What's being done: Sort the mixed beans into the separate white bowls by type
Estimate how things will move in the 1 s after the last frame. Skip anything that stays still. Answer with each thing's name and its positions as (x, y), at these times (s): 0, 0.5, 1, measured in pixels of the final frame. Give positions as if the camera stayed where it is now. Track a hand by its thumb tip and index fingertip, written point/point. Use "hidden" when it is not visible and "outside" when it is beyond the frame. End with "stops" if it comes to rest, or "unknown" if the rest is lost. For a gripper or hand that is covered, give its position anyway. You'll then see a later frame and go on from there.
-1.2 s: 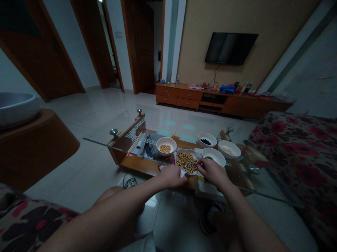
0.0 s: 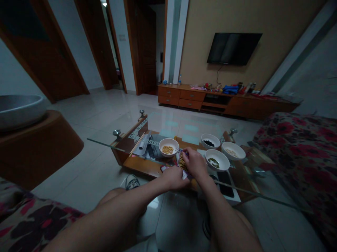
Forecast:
right hand: (184, 153)/(184, 152) (197, 158)/(197, 157) (202, 167)/(202, 167)

